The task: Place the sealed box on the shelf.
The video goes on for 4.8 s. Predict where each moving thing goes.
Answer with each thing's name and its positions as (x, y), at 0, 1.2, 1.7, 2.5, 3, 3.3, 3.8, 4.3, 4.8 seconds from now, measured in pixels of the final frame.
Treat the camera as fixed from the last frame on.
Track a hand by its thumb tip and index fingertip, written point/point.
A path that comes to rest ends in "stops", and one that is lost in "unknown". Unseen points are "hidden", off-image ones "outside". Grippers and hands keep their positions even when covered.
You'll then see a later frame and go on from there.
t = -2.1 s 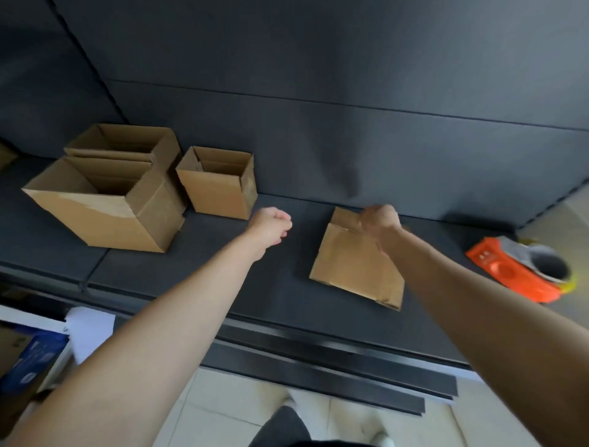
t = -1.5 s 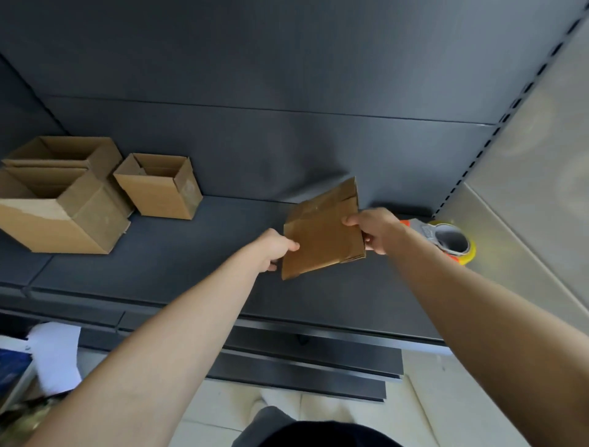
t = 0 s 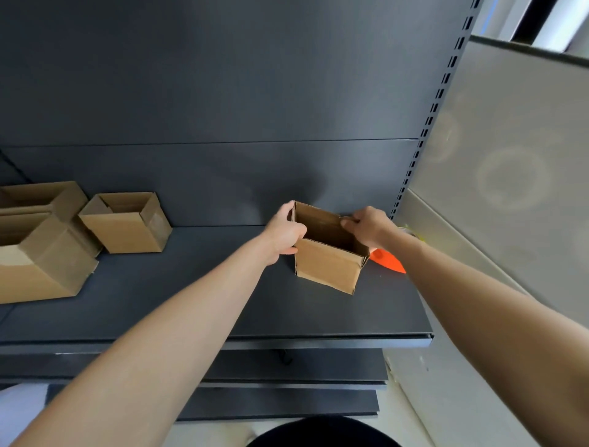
small brown cardboard box: (329, 251) (332, 253) (331, 252) (330, 253) (331, 256) (333, 254) (340, 254) (338, 260) (332, 258)
orange tape dispenser: (390, 258) (390, 258) (390, 258) (390, 258) (390, 258) (390, 258) (388, 241) (378, 217) (368, 217)
left hand: (301, 236)/(295, 201) (307, 242)/(314, 223) (318, 239)/(314, 219) (321, 244)/(298, 217) (324, 238)/(324, 234) (330, 233)/(335, 232) (329, 233)/(336, 229) (325, 237)/(336, 230) (306, 186)/(329, 210)
right hand: (344, 220)/(349, 232) (367, 234)/(352, 222) (349, 244)/(344, 230) (349, 209)/(350, 230) (346, 242)/(342, 231) (364, 227)/(358, 223) (395, 247)/(395, 242) (374, 182)/(378, 209) (358, 181)/(369, 204)

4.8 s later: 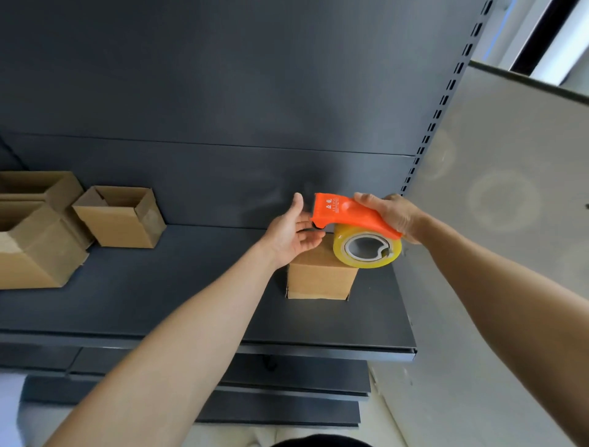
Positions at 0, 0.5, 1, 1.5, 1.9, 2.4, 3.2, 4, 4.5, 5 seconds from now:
small brown cardboard box: (321, 270) (321, 270) (321, 270) (321, 270) (321, 270) (321, 270) (325, 269) (334, 269) stops
orange tape dispenser: (359, 229) (339, 231) (362, 223) (345, 223) (336, 226) (332, 226) (339, 228) (490, 252) (469, 286) (422, 280)
left hand: (301, 195)/(321, 220) (307, 231)/(309, 233) (292, 223)/(295, 233) (287, 230)/(286, 241) (284, 237)/(286, 247) (296, 245)/(294, 258) (324, 260)/(310, 225) (321, 262)/(316, 228) (320, 263)/(314, 226) (320, 263)/(320, 230)
right hand: (352, 193)/(361, 217) (339, 194)/(353, 220) (356, 201)/(373, 213) (338, 210)/(359, 218) (330, 217)/(354, 221) (330, 213)/(353, 218) (330, 210)/(354, 218) (473, 231)/(479, 242) (430, 267)/(453, 272) (385, 269)/(407, 263)

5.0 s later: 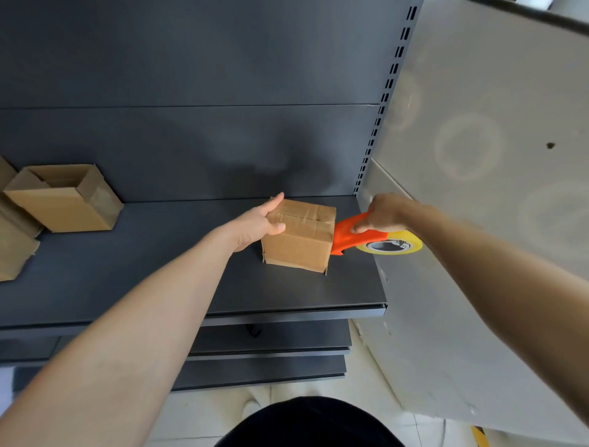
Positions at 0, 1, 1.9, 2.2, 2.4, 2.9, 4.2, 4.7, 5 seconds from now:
small brown cardboard box: (299, 235) (299, 233) (298, 233) (289, 221) (285, 229) (284, 221) (53, 240) stops
orange tape dispenser: (377, 236) (347, 227) (349, 211) (349, 211) (349, 211) (349, 211) (349, 211) (349, 211) hidden
left hand: (285, 229)/(284, 195) (287, 228)/(272, 204) (279, 197)/(278, 213) (255, 221)/(255, 202) (250, 246)/(254, 221) (249, 235)/(250, 217) (2, 269)/outside outside outside
right hand: (351, 229)/(374, 221) (331, 192)/(346, 217) (319, 203)/(322, 217) (321, 229)/(322, 220) (325, 245)/(322, 230) (327, 217)/(316, 222) (61, 246)/(81, 227) outside outside

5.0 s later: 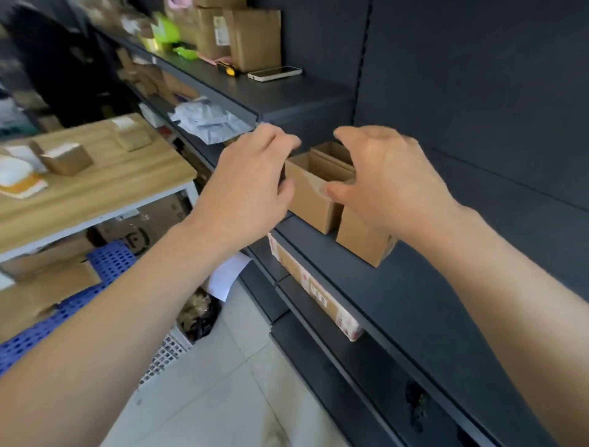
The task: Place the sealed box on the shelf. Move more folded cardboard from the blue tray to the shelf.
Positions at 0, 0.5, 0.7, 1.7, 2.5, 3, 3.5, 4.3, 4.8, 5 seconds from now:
brown cardboard box with old tape marks: (66, 281) (66, 281) (66, 281) (66, 281) (59, 283) (30, 274) (16, 193) (395, 379) outside outside
flat folded brown cardboard: (23, 309) (23, 309) (23, 309) (23, 309) (6, 312) outside outside (307, 291) (490, 378) (486, 360)
left hand: (290, 174)/(296, 136) outside outside outside outside outside outside (270, 303)/(277, 291) (425, 363)/(422, 348) (430, 347)/(424, 330)
right hand: (322, 180)/(333, 135) outside outside (12, 271)/(37, 258) (72, 283)/(99, 278) (57, 268)/(67, 268) (56, 198)/(68, 196) outside outside outside

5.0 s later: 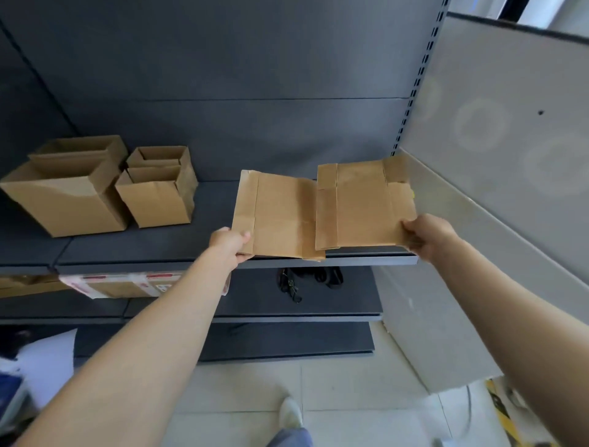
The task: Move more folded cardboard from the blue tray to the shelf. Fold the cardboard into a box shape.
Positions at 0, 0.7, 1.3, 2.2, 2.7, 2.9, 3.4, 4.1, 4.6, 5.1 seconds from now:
brown cardboard box with old tape marks: (364, 204) (333, 198) (346, 184) (357, 193) (364, 189) (366, 187) (361, 194) stops
flat folded brown cardboard: (277, 216) (258, 217) stops
left hand: (249, 237)/(241, 231) (231, 230)/(218, 232) (316, 150)/(292, 153) (339, 162)/(316, 169) (337, 179)/(329, 165) (339, 180)/(328, 159) (333, 164)/(328, 163) (337, 194)/(334, 168) (351, 174)/(337, 176) (347, 185)/(335, 176)
right hand: (402, 225)/(406, 222) (363, 204)/(370, 201) (372, 177)/(366, 172) (366, 169)/(377, 181) (381, 158)/(390, 172) (382, 153)/(390, 173) (378, 153)/(382, 173) (379, 170)/(384, 180) (373, 181)/(380, 184) (380, 153)/(376, 183)

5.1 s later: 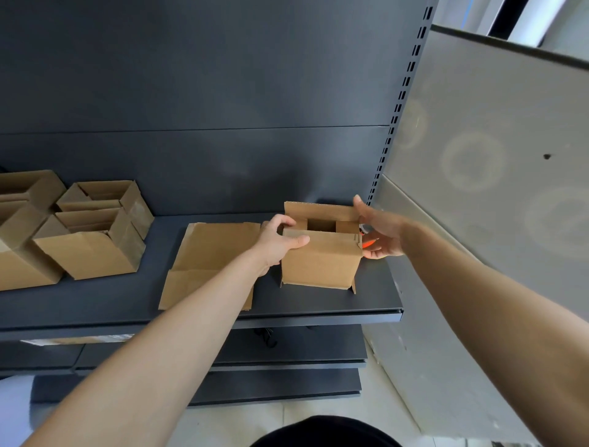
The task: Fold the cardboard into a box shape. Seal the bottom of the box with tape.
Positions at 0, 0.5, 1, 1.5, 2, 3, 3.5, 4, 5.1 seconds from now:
orange tape dispenser: (370, 240) (370, 240) (370, 240) (362, 222) (367, 208) (321, 227) (305, 240) (285, 242) (275, 234)
brown cardboard box with old tape marks: (321, 247) (319, 252) (312, 263) (315, 261) (318, 261) (304, 272) stops
left hand: (310, 236)/(298, 223) (309, 238)/(304, 222) (307, 246)/(312, 241) (305, 251)/(309, 240) (305, 249)/(307, 243) (303, 220)/(302, 230) (278, 227)/(274, 236) (259, 234)/(260, 242) (285, 252)/(285, 257)
right hand: (350, 198)/(347, 230) (344, 233)/(343, 234) (340, 250)/(339, 242) (357, 225)/(360, 227) (364, 218)/(363, 218) (338, 191)/(350, 214) (319, 209)/(340, 224) (303, 213)/(333, 222) (307, 211)/(330, 220)

